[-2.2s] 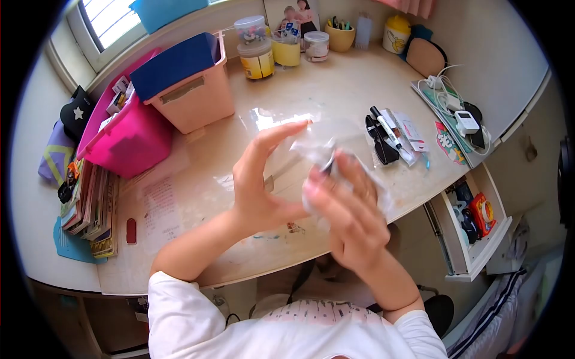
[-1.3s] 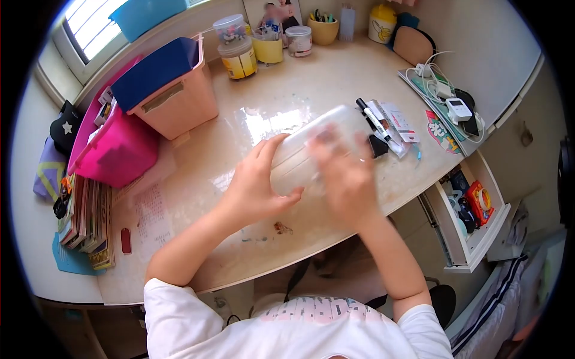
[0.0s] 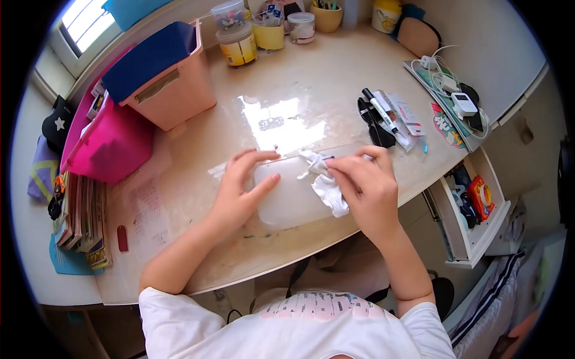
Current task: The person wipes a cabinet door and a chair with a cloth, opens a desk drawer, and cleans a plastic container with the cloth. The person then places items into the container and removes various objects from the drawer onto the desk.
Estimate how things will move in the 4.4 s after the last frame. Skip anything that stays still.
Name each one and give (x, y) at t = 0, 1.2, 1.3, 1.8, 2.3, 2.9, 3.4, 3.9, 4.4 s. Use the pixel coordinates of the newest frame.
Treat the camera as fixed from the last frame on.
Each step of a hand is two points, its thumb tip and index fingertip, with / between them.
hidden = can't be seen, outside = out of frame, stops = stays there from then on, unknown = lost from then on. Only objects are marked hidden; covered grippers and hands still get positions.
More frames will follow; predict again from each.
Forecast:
clear plastic hinged case: (307, 188) (315, 191) (318, 190) (324, 188) (318, 188) (320, 191) (320, 190) (318, 192) (321, 189)
crumpled white cloth: (325, 184) (309, 182) (279, 175) (275, 174) (314, 186) (330, 191) (295, 159) (368, 184) (295, 191)
left hand: (273, 178)/(270, 158) (290, 233)/(278, 161) stops
right hand: (345, 168)/(343, 158) (308, 196)/(297, 183) (292, 195)/(278, 181) (298, 184)/(285, 168) (334, 198)/(322, 184) (330, 216)/(318, 204) (314, 187)/(297, 173) (383, 201)/(370, 193) (318, 216)/(303, 206)

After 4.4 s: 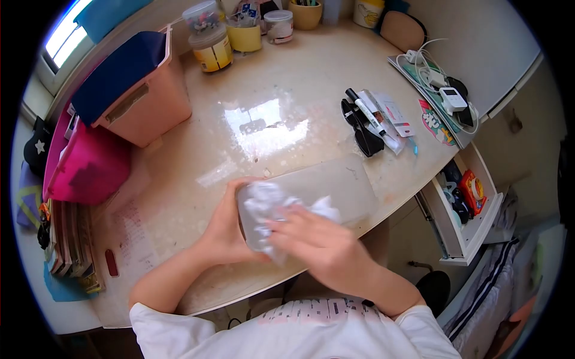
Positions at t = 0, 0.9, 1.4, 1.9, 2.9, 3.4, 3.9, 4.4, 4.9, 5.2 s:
clear plastic hinged case: (307, 203) (303, 196) (300, 211) (311, 211) (305, 196) (307, 184) stops
crumpled white cloth: (279, 211) (404, 179) (428, 130) (434, 133) stops
white and red flat packet: (395, 115) (395, 115) (395, 115) (387, 115) (320, 231) (316, 226) (321, 214) stops
clear packet with yellow and teal strip: hidden hidden hidden hidden (400, 110) (392, 110) (341, 220) (333, 227) (336, 225) (336, 221)
small white sleeve with pink patterned paper: hidden hidden hidden hidden (400, 137) (400, 137) (400, 137) (400, 137) (396, 129) (412, 115)
left hand: (277, 254)/(259, 182) (274, 242)/(271, 205) (283, 257)/(315, 273) (274, 266)/(302, 257) (339, 280)/(335, 252) (330, 264)/(332, 252) (333, 262)/(319, 255) (317, 254)/(323, 240) (337, 257)/(334, 237) (336, 256)/(332, 236)
right hand: (305, 238)/(288, 229) (428, 190)/(426, 177) (437, 125)/(437, 118) (404, 133)/(403, 118) (353, 210)/(356, 188) (401, 117)/(402, 107) (364, 184)/(355, 173) (352, 196)/(353, 185) (398, 141)/(396, 125) (425, 117)/(422, 110)

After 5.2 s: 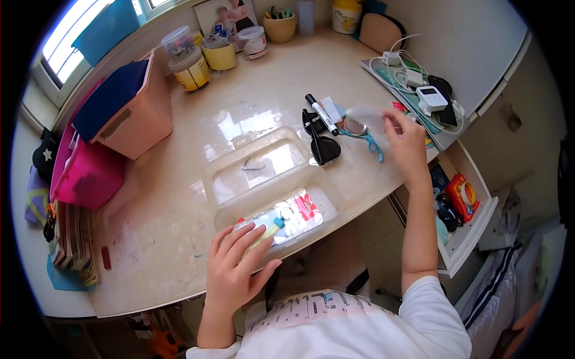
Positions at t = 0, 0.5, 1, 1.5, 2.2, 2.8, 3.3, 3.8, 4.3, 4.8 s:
small white sleeve with pink patterned paper: (370, 118) (266, 221) (275, 222) (283, 223) (279, 223) (278, 232) (271, 234) (261, 236) stops
left hand: (276, 260)/(269, 241) (248, 223)/(231, 194) (258, 250)/(271, 229) (264, 235)/(265, 210) (256, 222)/(260, 212) (258, 219)/(258, 214) (262, 222)/(259, 217) (263, 219)/(259, 217) (263, 218)/(259, 210) (288, 271)/(276, 236)
right hand: (386, 119)/(382, 112) (281, 206)/(271, 194) (294, 204)/(290, 195) (300, 208)/(297, 196) (290, 208)/(293, 197) (286, 226)/(285, 210) (274, 229)/(272, 210) (274, 222)/(273, 206) (307, 198)/(302, 183) (333, 235)/(328, 212)

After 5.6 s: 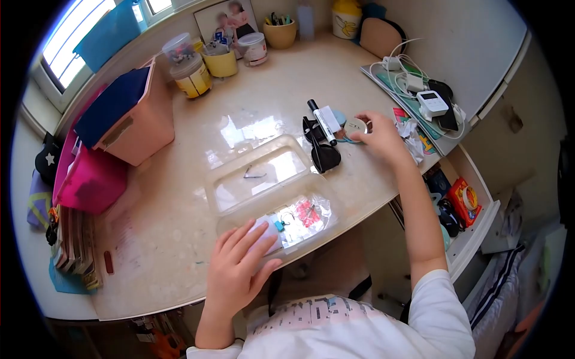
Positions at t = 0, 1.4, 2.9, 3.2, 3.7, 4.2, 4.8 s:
round colorful badge: (356, 129) (314, 213) stops
blue cord: (349, 141) (365, 121) (275, 243) stops
white marker with black cap: (322, 122) (322, 122) (327, 109) (292, 167) (272, 231) (259, 218) (262, 217)
round light blue tape measure: (338, 118) (338, 118) hidden hidden (268, 226) (272, 225) (263, 231)
black sunglasses: (321, 146) (321, 146) (321, 146) (321, 146) (321, 146) (321, 146) (329, 109)
left hand: (278, 262)/(269, 238) (278, 267)/(277, 254) (286, 271)/(276, 238) (275, 265)/(240, 226) (259, 256)/(260, 250) (259, 257)/(274, 239) (255, 257)/(264, 236)
right hand: (354, 133)/(360, 116) (370, 119)/(373, 118) (337, 124)/(338, 109) (304, 186)/(291, 167) (302, 238)/(284, 222) (333, 147)/(336, 124) (337, 120)/(332, 106)

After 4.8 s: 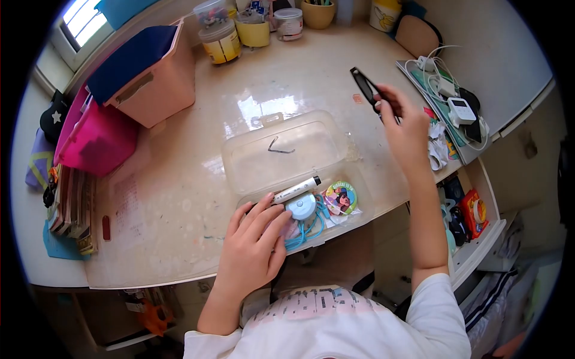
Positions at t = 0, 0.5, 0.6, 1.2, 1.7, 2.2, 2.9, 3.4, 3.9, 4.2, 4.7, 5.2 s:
black sunglasses: (373, 94) (297, 223) (298, 224) (305, 219) (304, 222) (310, 222) (261, 202) (294, 214) (305, 221) (299, 223) stops
small orange clip: (357, 99) (357, 99) (357, 99) (359, 96) (346, 202) (350, 217) stops
small clear plastic bag: (350, 142) (350, 142) (350, 142) (350, 142) (350, 142) (347, 156) (350, 142) (350, 142) (355, 144) (391, 140) (346, 193) (351, 200)
left hand: (275, 238)/(288, 217) (260, 236)/(267, 223) (265, 233)/(276, 214) (273, 229)/(286, 209) (295, 235)/(309, 213) (292, 235)/(301, 221) (254, 215)/(249, 207) (282, 221)/(280, 212) (298, 231)/(312, 207) (274, 225)/(278, 217) (270, 230)/(277, 217) (226, 175)/(211, 154)
right hand: (379, 108)/(375, 92) (302, 213)/(294, 208) (302, 205)/(298, 200) (362, 97)/(360, 91) (357, 191)/(344, 177) (344, 155)/(349, 142) (334, 190)/(325, 175) (349, 174)/(347, 167) (357, 159)/(346, 134) (379, 150)/(376, 131) (346, 188)/(345, 177) (388, 194)/(388, 166)

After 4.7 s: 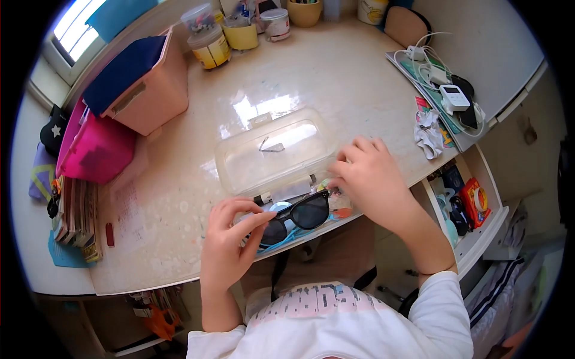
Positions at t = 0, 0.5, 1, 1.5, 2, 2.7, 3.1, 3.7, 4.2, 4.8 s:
clear plastic hinged case: (287, 180) (281, 177) (293, 208) (293, 205) (246, 156) (266, 136) stops
white desk drawer: (465, 206) (465, 206) (465, 206) (465, 206) (474, 203) (452, 189) stops
left hand: (262, 227)/(267, 213) (215, 175)/(202, 157) (282, 255)/(274, 229) (280, 255)/(278, 232) (268, 202)/(248, 168) (429, 216)/(440, 208) stops
right hand: (336, 181)/(334, 170) (376, 185)/(376, 157) (328, 240)/(337, 187) (319, 236)/(320, 209) (443, 233)/(451, 222) (442, 255)/(445, 254) (477, 217)/(483, 207) (462, 219)/(473, 191) (469, 205)/(475, 189) (467, 210)/(473, 190)

